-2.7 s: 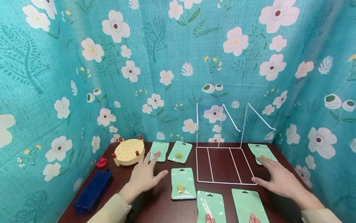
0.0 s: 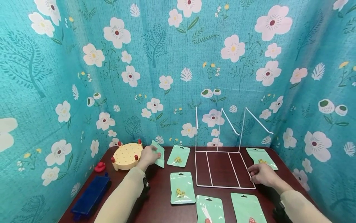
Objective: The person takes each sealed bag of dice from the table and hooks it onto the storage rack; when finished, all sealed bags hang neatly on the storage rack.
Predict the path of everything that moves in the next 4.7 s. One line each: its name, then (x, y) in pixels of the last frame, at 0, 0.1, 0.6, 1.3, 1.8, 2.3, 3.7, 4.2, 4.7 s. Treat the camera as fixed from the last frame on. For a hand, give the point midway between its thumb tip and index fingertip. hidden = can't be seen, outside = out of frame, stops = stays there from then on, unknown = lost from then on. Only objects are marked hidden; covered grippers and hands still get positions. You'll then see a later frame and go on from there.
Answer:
green sealed bag of red dice: (158, 154) (159, 154) (159, 150) (166, 145) (179, 146) (188, 148) (196, 144) (196, 141) (195, 138)
left hand: (161, 153) (161, 152) (160, 149) (165, 146) (175, 148) (183, 150) (192, 146) (192, 144) (193, 140)

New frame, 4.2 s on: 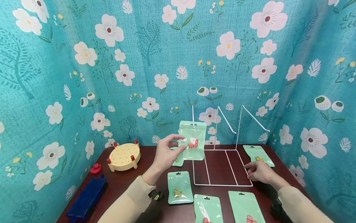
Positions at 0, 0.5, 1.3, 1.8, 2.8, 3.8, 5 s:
green sealed bag of red dice: (192, 141) (192, 137) (192, 132) (192, 129) (192, 123) (192, 118) (192, 118)
left hand: (188, 143) (189, 139) (189, 135) (190, 131) (190, 124) (183, 128) (177, 154)

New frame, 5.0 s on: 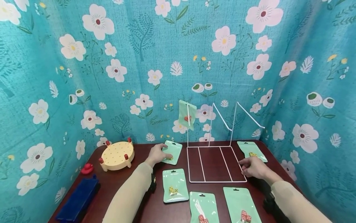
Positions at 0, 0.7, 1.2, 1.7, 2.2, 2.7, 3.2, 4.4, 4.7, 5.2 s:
green sealed bag of yellow dice: (171, 152) (167, 154) (165, 152) (163, 151) (166, 149) (169, 150) (174, 150) (186, 143) (186, 141) (187, 140)
left hand: (172, 152) (166, 151) (163, 148) (162, 147) (165, 147) (168, 149) (171, 150) (182, 144) (181, 142) (182, 140)

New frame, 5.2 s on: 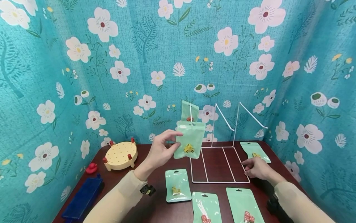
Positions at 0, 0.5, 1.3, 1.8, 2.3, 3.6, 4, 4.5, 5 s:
green sealed bag of yellow dice: (189, 140) (188, 138) (188, 134) (188, 133) (188, 131) (189, 125) (189, 124) (190, 122) (189, 120)
left hand: (185, 140) (183, 138) (184, 134) (185, 131) (185, 130) (186, 123) (186, 122) stops

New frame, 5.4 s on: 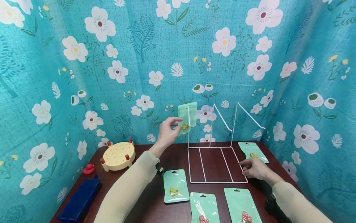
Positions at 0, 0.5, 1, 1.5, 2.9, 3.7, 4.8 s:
green sealed bag of yellow dice: (176, 186) (176, 186) (176, 186) (176, 186) (176, 174) (179, 170) (197, 165)
left hand: (184, 124) (175, 155) (175, 181) (176, 185) (172, 170) (175, 166) (192, 160)

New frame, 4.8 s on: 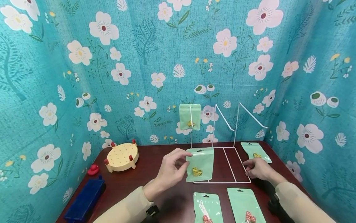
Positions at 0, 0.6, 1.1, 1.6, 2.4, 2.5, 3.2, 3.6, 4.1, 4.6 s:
green sealed bag of yellow dice: (200, 165) (214, 161) (223, 157) (229, 152) (233, 148) (233, 147) (232, 145) (230, 144) (228, 142) (227, 139)
left hand: (194, 160) (208, 157) (217, 151) (223, 146) (226, 141) (226, 141) (226, 138) (225, 137) (223, 136) (223, 132)

